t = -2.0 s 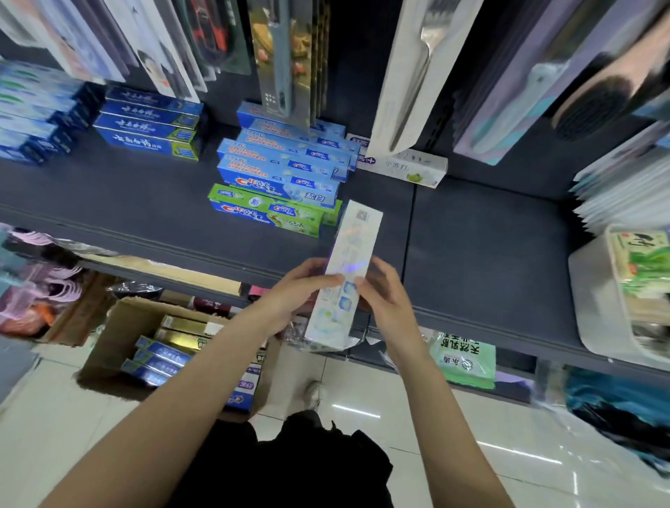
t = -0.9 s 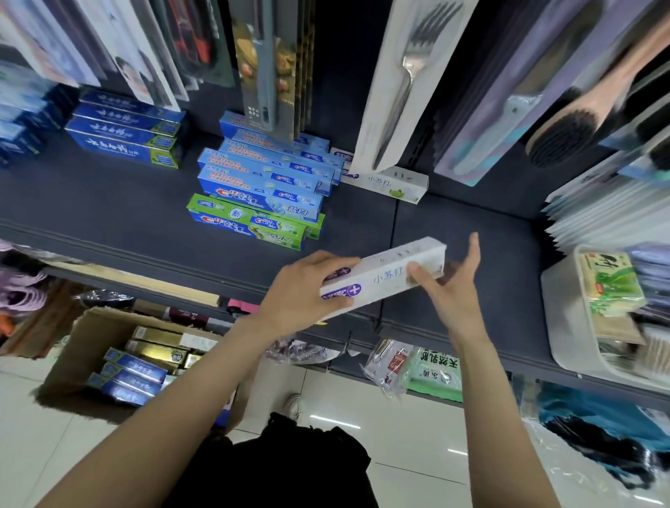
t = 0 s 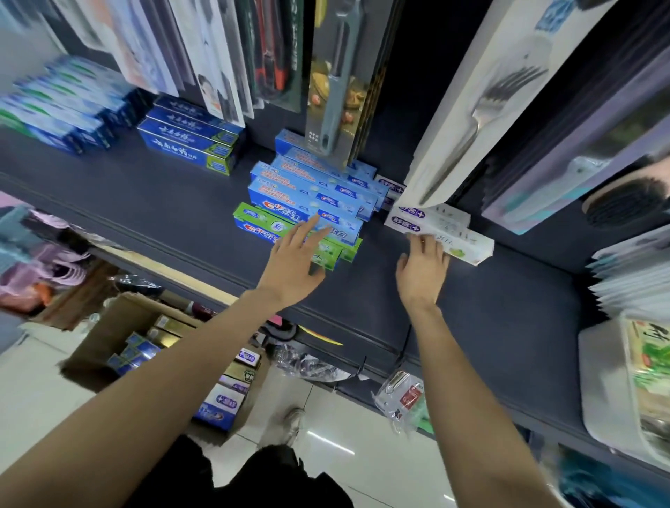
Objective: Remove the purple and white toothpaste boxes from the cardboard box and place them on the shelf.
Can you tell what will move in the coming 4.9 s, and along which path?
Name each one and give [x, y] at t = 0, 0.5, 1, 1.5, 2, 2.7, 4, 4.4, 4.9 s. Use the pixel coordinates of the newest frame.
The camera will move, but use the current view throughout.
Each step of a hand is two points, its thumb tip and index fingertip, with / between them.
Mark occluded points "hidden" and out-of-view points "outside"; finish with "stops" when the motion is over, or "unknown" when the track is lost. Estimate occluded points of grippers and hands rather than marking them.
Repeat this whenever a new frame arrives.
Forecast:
purple and white toothpaste box: [223, 398] [223, 398] [223, 398] [225, 374] [243, 384] [228, 389] [443, 361] [442, 248] [439, 251]
purple and white toothpaste box: hidden hidden [166, 359] [166, 359] [196, 373] [159, 359] [155, 325] [294, 322] [370, 303]
left hand: [323, 265]/[328, 224] [132, 351]/[138, 344] [134, 365]/[145, 350] [177, 364]/[182, 349] [200, 383]/[200, 359] [167, 366]/[169, 352] [219, 360]/[210, 332] [286, 346]/[267, 325] [333, 340]/[315, 318]
right hand: [408, 263]/[410, 240] [236, 386]/[232, 376] [190, 388]/[205, 364] [200, 386]/[225, 366] [214, 380]/[241, 370] [215, 373]/[227, 379] [467, 395]/[517, 394] [470, 272]/[493, 257] [334, 315]/[370, 279]

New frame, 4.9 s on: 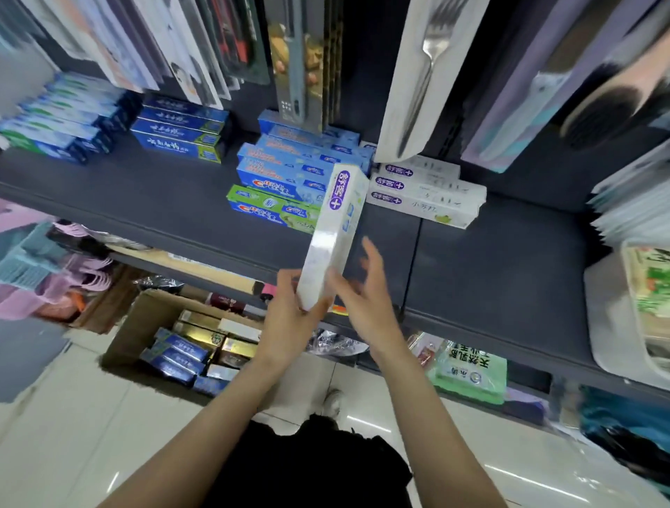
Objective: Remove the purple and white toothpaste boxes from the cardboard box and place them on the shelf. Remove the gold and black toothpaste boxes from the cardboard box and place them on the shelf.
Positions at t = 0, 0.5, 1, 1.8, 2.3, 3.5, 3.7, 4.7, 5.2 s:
purple and white toothpaste box: [333, 236] [425, 265] [412, 215] hidden hidden hidden hidden hidden hidden
dark blue toothpaste box: [182, 345] [182, 345] [182, 345] [182, 345] [184, 346] [136, 322] [97, 325] [98, 220] [130, 148]
dark blue toothpaste box: [177, 357] [177, 357] [177, 357] [177, 357] [183, 360] [128, 327] [93, 339] [24, 266] [16, 238]
left hand: [327, 297]/[308, 278] [397, 319]/[400, 280] [339, 294]/[340, 261] [120, 367]/[132, 358] [160, 358]/[173, 331] [129, 331]/[129, 319] [97, 336]/[106, 329] outside/[2, 263] outside/[18, 231]
right hand: [322, 270]/[356, 236] [429, 278]/[430, 260] [428, 231]/[434, 209] [204, 378]/[205, 368] [194, 361]/[201, 341] [97, 360]/[123, 324] [36, 370]/[101, 316] [102, 238]/[124, 219] [136, 157]/[144, 132]

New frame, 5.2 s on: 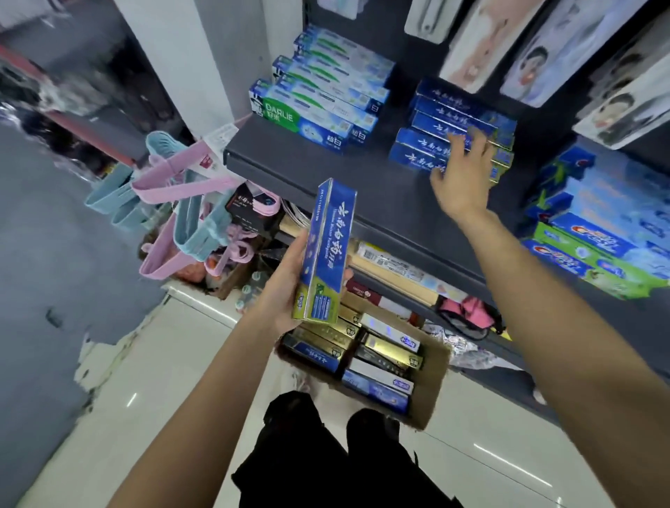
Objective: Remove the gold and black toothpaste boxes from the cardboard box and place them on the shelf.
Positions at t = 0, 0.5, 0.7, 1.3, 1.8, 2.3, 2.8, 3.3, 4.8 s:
dark blue toothpaste box: [326, 251] [408, 238] [445, 206] [462, 179] stops
dark blue toothpaste box: [311, 353] [311, 353] [311, 353] [311, 353] [311, 353] [323, 357] [338, 339] [376, 331] [453, 197]
light blue Crest toothpaste box: [375, 391] [375, 391] [375, 391] [375, 391] [375, 391] [368, 388] [378, 361] [444, 390] [550, 360]
left hand: [311, 236]/[344, 250] [384, 228]/[394, 228] [368, 234]/[366, 205] [339, 259]/[340, 247] [327, 348]/[331, 338] [320, 363]/[335, 342] [333, 348]/[336, 331] [380, 319]/[374, 316] [444, 197]/[436, 202]
right hand: [439, 170]/[451, 139] [420, 268]/[412, 259] [464, 242]/[474, 212] [421, 290]/[419, 276] [394, 389]/[395, 374] [377, 398]/[380, 371] [381, 376]/[389, 362] [435, 386]/[437, 374] [568, 353]/[564, 349]

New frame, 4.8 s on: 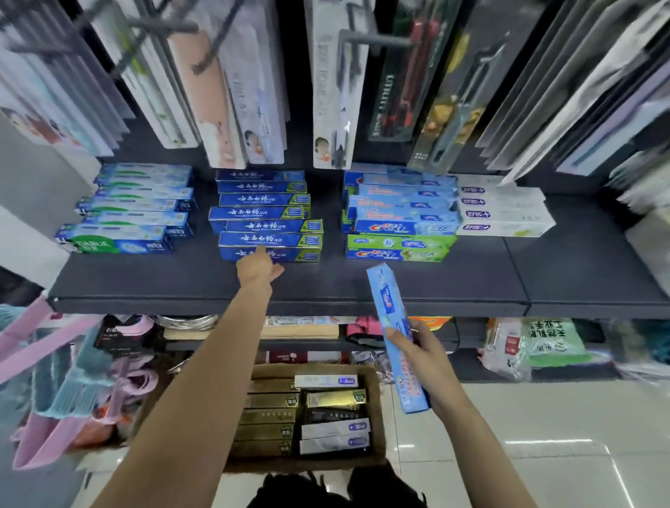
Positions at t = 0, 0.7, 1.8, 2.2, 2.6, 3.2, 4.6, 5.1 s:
light blue Crest toothpaste box: [397, 337] [435, 302] [407, 234] stops
purple and white toothpaste box: [335, 428] [335, 428] [335, 428] [335, 428] [336, 430] [323, 408] [510, 350] [525, 234]
purple and white toothpaste box: [334, 444] [334, 444] [334, 444] [334, 444] [336, 444] [307, 411] [373, 341] [521, 302]
left hand: [262, 249]/[265, 255] [428, 339]/[420, 298] [314, 422]/[312, 419] [311, 426]/[295, 404] [314, 445]/[325, 413] [315, 443]/[293, 426] [374, 347]/[365, 338] [512, 309]/[498, 303]
right hand: [385, 328]/[390, 324] [449, 299]/[454, 285] [386, 404]/[379, 401] [348, 429]/[344, 412] [350, 442]/[342, 418] [346, 426]/[356, 417] [510, 352]/[507, 345] [541, 241]/[529, 225]

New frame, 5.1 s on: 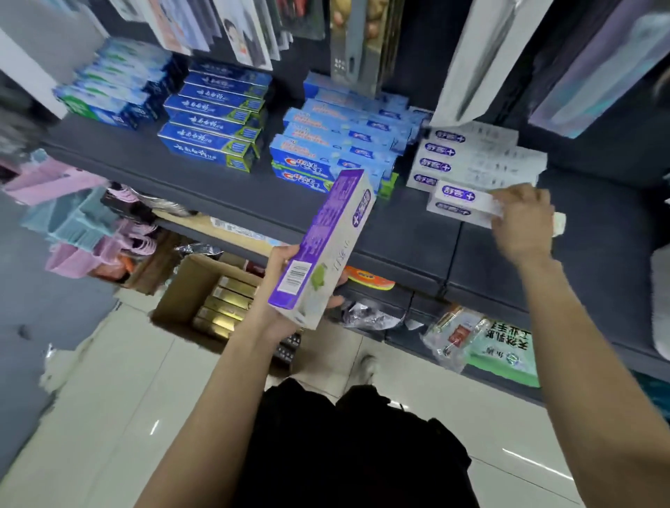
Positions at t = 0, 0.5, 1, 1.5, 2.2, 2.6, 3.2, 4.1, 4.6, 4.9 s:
purple and white toothpaste box: [487, 207] [501, 206] stops
purple and white toothpaste box: [325, 247] [412, 263] [468, 213] stops
purple and white toothpaste box: [277, 300] [277, 300] [277, 300] [277, 300] [277, 300] [280, 298] [262, 306] [261, 334] [372, 362] [486, 299]
gold toothpaste box: [280, 317] [280, 317] [280, 317] [280, 317] [280, 317] [275, 314] [223, 316] [156, 306] [210, 312] [314, 311]
left hand: [310, 250]/[341, 252] [397, 273]/[419, 280] [385, 266]/[376, 232] [297, 282]/[304, 274] [231, 322]/[232, 303] [266, 321]/[274, 303] [212, 324]/[213, 309] [161, 320]/[174, 316] [214, 319]/[225, 310] [309, 320]/[308, 315]
right hand: [502, 222]/[499, 198] [414, 272]/[407, 256] [475, 227]/[468, 196] [371, 300]/[362, 288] [271, 327]/[277, 314] [291, 319]/[287, 302] [275, 315]/[278, 303] [241, 343]/[244, 328] [355, 359]/[366, 351] [469, 318]/[505, 294]

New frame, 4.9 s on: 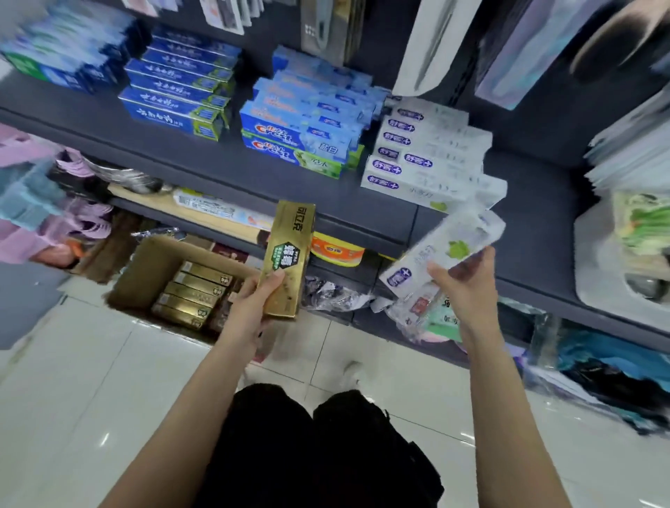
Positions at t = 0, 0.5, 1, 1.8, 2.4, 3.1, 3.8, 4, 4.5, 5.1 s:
purple and white toothpaste box: [442, 249] [416, 196] [421, 198] [421, 198] [421, 198] [421, 198] hidden hidden hidden hidden
gold toothpaste box: [287, 259] [336, 215] [392, 180] [557, 150] [546, 150] [445, 150] hidden hidden hidden hidden
pair of gold toothpaste boxes: [195, 290] [195, 290] [195, 290] [195, 290] [195, 290] [195, 290] [195, 290] [199, 290] [202, 291] [228, 302]
left hand: [282, 273]/[279, 272] [329, 235]/[324, 238] [375, 203]/[366, 196] [434, 228]/[459, 169] [434, 217]/[452, 168] [198, 259]/[202, 256] [180, 294]/[173, 276] [188, 286]/[176, 271] [193, 283]/[177, 273] [207, 310]/[210, 279]
right hand: [427, 264]/[458, 241] [446, 216]/[490, 203] [420, 203]/[438, 181] [569, 177]/[575, 144] [514, 175]/[531, 137] [286, 256]/[279, 255] [209, 293]/[211, 278] [207, 294]/[217, 276] [200, 293]/[225, 283] [233, 322]/[244, 290]

